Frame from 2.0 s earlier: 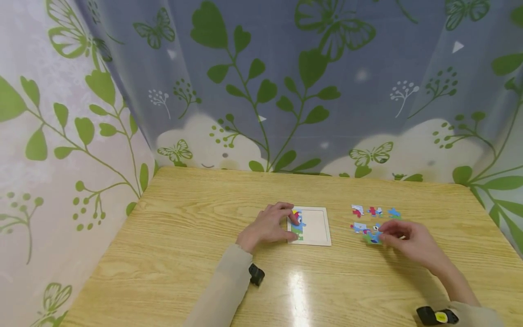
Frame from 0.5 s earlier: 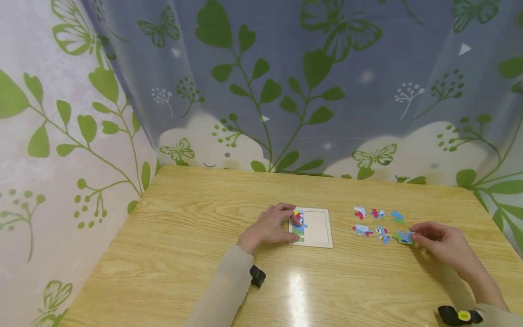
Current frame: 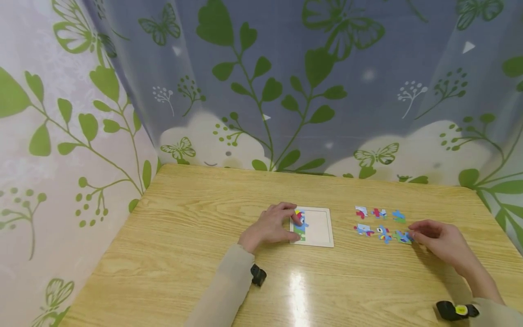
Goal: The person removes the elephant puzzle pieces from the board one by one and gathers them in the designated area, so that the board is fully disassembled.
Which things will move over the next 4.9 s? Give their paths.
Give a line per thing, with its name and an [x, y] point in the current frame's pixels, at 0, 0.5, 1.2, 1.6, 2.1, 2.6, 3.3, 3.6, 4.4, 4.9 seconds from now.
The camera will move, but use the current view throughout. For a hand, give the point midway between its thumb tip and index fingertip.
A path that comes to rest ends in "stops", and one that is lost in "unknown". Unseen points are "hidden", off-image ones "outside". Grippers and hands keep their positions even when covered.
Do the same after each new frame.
right hand: [401, 227] [399, 226] [367, 218] [345, 215] [323, 214] [313, 213] [304, 216] stops

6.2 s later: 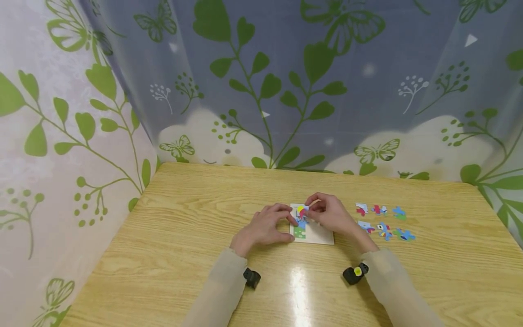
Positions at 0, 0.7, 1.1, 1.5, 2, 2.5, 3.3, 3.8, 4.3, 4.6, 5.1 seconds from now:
yellow and red puzzle piece: [302, 212] [316, 218] [328, 222] [339, 228] [355, 239] [364, 246] [367, 249] stops
left hand: [294, 228] [293, 229] [294, 229] [293, 229] [294, 230] [294, 230] [293, 229] [293, 229] [293, 227] [293, 218] [293, 217]
right hand: [304, 207] [318, 213] [328, 217] [338, 223] [352, 230] [360, 237] [362, 240] [363, 240] [356, 230] [343, 225] [321, 220]

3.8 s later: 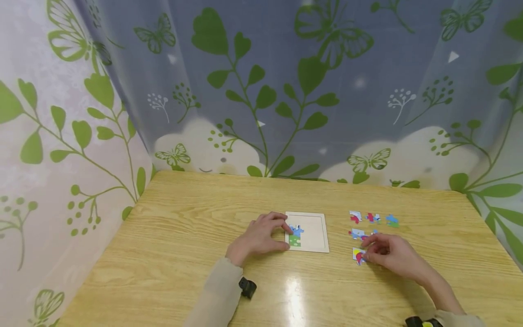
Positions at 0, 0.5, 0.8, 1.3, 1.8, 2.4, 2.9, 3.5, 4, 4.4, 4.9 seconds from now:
left hand: [289, 237] [289, 234] [288, 225] stops
right hand: [357, 246] [350, 237] [338, 232] [316, 227] [305, 224] [298, 226] stops

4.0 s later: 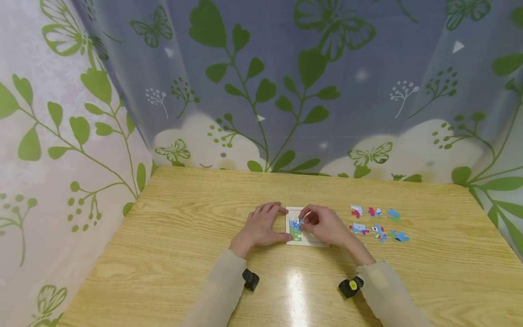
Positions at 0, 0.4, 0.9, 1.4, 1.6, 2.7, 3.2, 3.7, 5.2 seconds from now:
light blue puzzle piece with eye: [296, 225] [295, 225] [296, 224] [298, 225] [299, 225] [320, 232] [334, 235] [346, 240] [382, 253]
right hand: [298, 221] [298, 219] [299, 219] [301, 218] [303, 218] [321, 225] [336, 229] [346, 233] [380, 246]

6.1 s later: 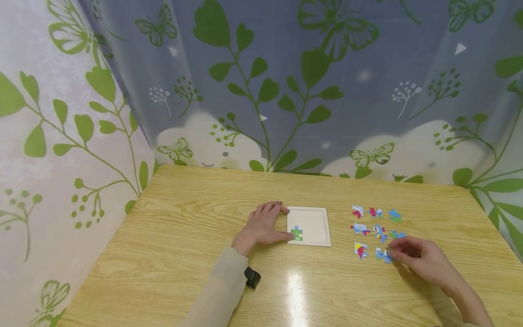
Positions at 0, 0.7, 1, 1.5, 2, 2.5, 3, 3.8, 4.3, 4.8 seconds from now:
right hand: [381, 245] [363, 234] [351, 232] [331, 227] [312, 225] [303, 229] stops

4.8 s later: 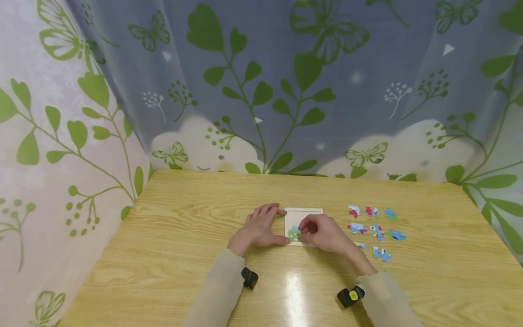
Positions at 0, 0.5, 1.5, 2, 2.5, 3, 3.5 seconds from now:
green puzzle piece with blue tab: [294, 233] [295, 233] [306, 233] [329, 235] [353, 241] [376, 248] [393, 252]
right hand: [298, 231] [298, 230] [308, 227] [329, 228] [352, 232] [373, 239] [391, 244]

